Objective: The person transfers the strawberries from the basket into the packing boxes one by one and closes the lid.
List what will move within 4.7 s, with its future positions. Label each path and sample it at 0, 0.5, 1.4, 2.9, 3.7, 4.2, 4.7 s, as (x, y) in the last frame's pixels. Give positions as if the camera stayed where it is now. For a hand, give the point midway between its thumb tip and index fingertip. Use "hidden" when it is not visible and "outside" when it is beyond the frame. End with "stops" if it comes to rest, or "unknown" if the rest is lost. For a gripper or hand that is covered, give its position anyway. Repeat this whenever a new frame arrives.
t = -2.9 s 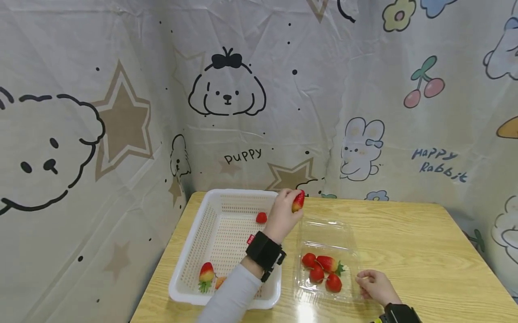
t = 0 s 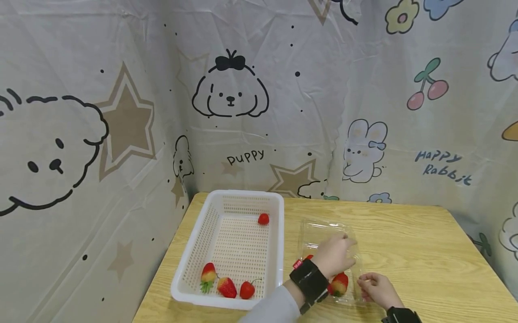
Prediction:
small red strawberry: (263, 219) (263, 219) (266, 219) (259, 207) (306, 187) (343, 220) (336, 249)
left hand: (346, 248) (312, 195) (262, 217) (257, 205) (302, 186) (338, 218) (330, 247)

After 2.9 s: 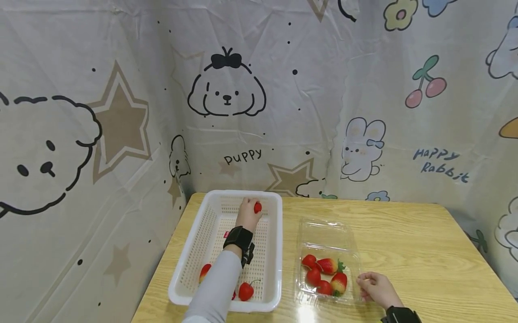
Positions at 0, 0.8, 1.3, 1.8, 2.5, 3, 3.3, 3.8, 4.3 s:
small red strawberry: (257, 207) (304, 186) (342, 220) (334, 249) (329, 260) (327, 262) stops
left hand: (255, 205) (301, 186) (337, 218) (329, 247) (321, 257) (320, 260) (321, 262) (324, 232) (299, 210)

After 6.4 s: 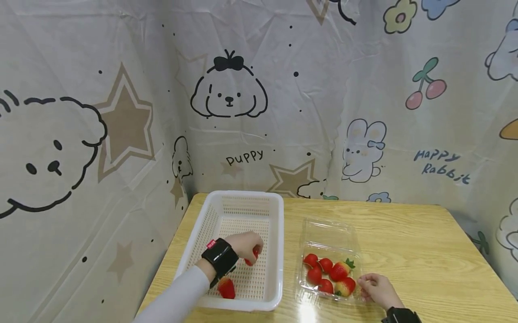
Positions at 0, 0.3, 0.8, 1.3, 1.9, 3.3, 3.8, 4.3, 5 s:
round red strawberry with thin stem: (252, 257) (270, 209) (310, 198) (343, 230) (342, 261) hidden (332, 275) stops
left hand: (251, 255) (271, 210) (309, 198) (340, 227) (335, 259) (331, 271) (322, 240) (284, 234) (234, 275)

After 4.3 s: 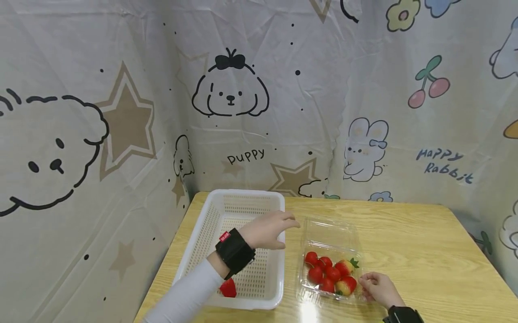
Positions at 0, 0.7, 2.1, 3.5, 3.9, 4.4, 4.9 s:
large red and yellow strawberry with thin stem: (228, 288) (228, 288) (247, 260) (348, 246) (343, 262) (340, 269) (340, 268)
left hand: (285, 233) (235, 273) (242, 257) (338, 244) (332, 258) (328, 265) (329, 265)

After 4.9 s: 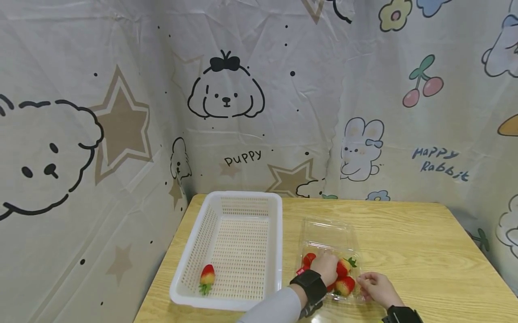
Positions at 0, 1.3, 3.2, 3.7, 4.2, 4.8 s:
red and yellow strawberry with green leaves: (207, 276) hidden (218, 271) (264, 228) (314, 223) (328, 243)
left hand: (327, 265) (259, 213) (221, 255) (259, 225) (309, 222) (323, 240)

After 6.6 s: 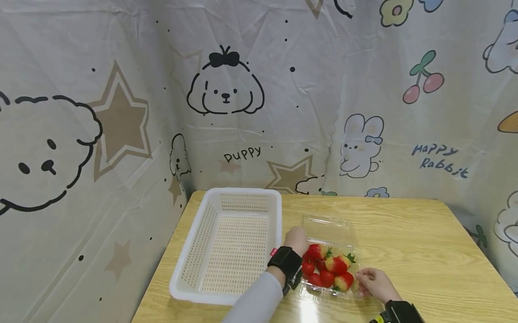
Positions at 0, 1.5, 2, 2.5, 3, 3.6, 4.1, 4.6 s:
clear plastic clamshell box: (328, 259) (328, 259) (328, 259) (328, 256) (331, 260) (330, 267) stops
left hand: (297, 237) (294, 245) (294, 244) (293, 244) (293, 244) (292, 243) (298, 246) (295, 265)
right hand: (348, 271) (354, 228) (344, 239) (349, 228) (357, 230) (361, 254) (358, 270) (354, 278)

